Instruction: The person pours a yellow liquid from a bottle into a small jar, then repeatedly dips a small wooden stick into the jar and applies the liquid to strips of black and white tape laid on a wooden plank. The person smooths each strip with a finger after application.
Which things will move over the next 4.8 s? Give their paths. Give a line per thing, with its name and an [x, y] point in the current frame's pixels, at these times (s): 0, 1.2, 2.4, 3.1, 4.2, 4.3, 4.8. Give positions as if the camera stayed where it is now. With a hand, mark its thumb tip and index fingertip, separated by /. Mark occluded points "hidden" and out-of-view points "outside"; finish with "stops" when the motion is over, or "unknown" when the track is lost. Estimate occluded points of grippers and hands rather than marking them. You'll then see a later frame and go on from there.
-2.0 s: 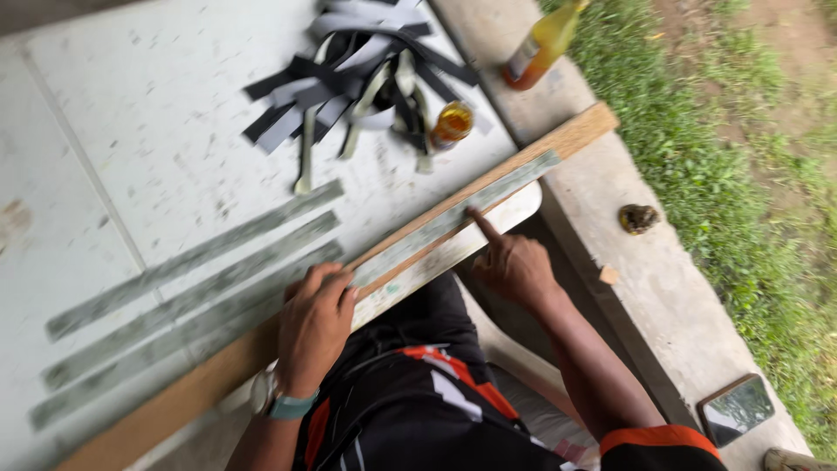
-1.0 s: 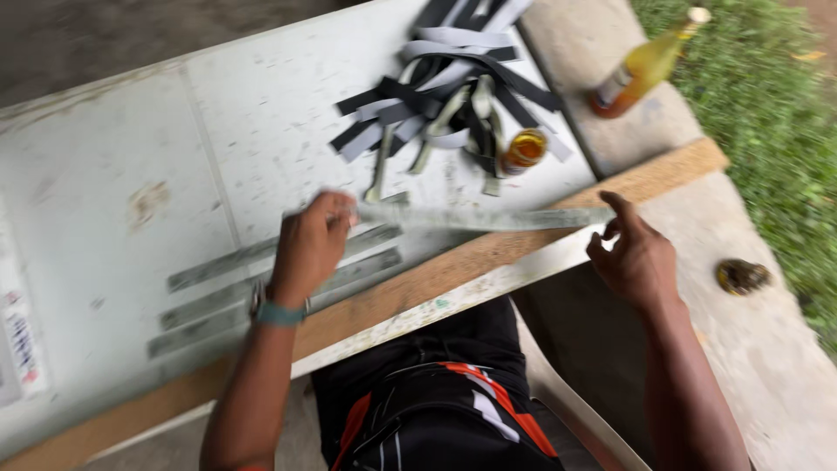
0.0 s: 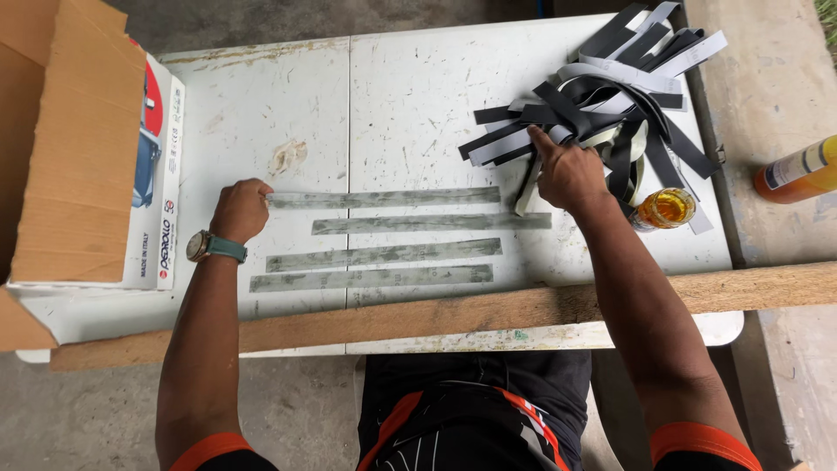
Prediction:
mottled grey-green tape strip: [383, 198] [410, 207] stops
light grey tape strip: [543, 135] outside [631, 325] [626, 311] stops
left hand: [262, 198]/[271, 193] [666, 267]/[690, 197] [500, 321]/[494, 315] [490, 316]/[488, 313] [498, 315]/[496, 309] stops
right hand: [548, 175]/[538, 136] outside [730, 252]/[697, 227] [811, 349]/outside [668, 370]/[685, 320] [736, 305]/[744, 255] [733, 243]/[696, 220]

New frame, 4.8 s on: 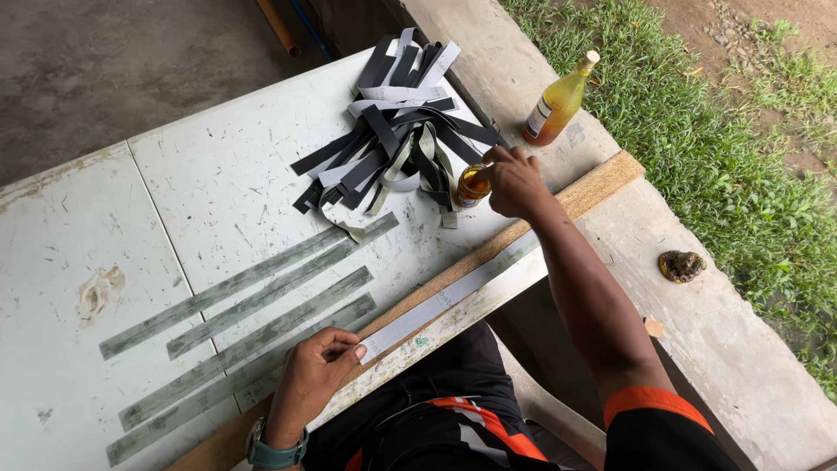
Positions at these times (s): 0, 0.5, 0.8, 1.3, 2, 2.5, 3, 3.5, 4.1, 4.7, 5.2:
left hand: [361, 349]/[356, 344] [357, 351]/[347, 338] [357, 359]/[344, 341] [356, 354]/[349, 349] [356, 342]/[338, 314] [352, 348]/[335, 323] [352, 351]/[338, 328] [342, 355]/[338, 336] [352, 360]/[343, 340] [346, 358]/[335, 343] [335, 358]/[328, 351]
right hand: [502, 190]/[473, 183] [526, 338]/[510, 247] [498, 362]/[482, 283] [474, 369]/[462, 294] [481, 199]/[477, 183] [467, 373]/[456, 287] [394, 441]/[369, 356] [510, 204]/[480, 179] [520, 200]/[482, 190] [558, 283]/[552, 216] [478, 348]/[459, 267]

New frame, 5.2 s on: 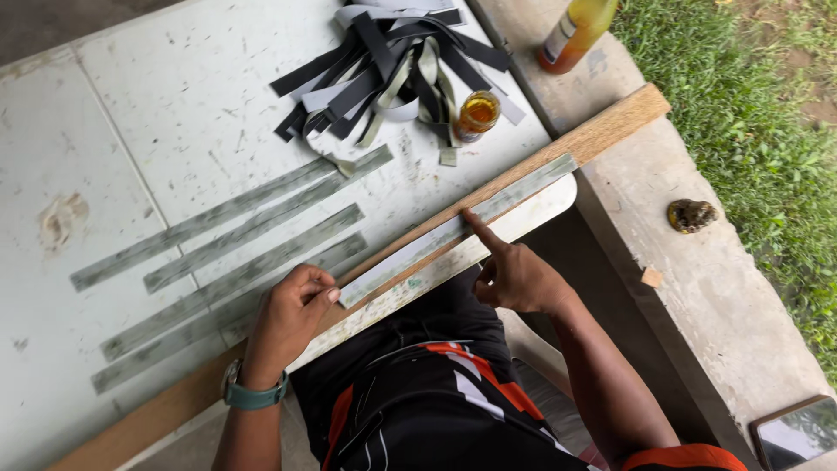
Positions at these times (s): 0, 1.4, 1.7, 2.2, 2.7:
right hand: [487, 288]/[474, 203] [448, 279]/[426, 237] [492, 155]/[493, 138] [508, 123]/[502, 97] [567, 229]/[575, 162]

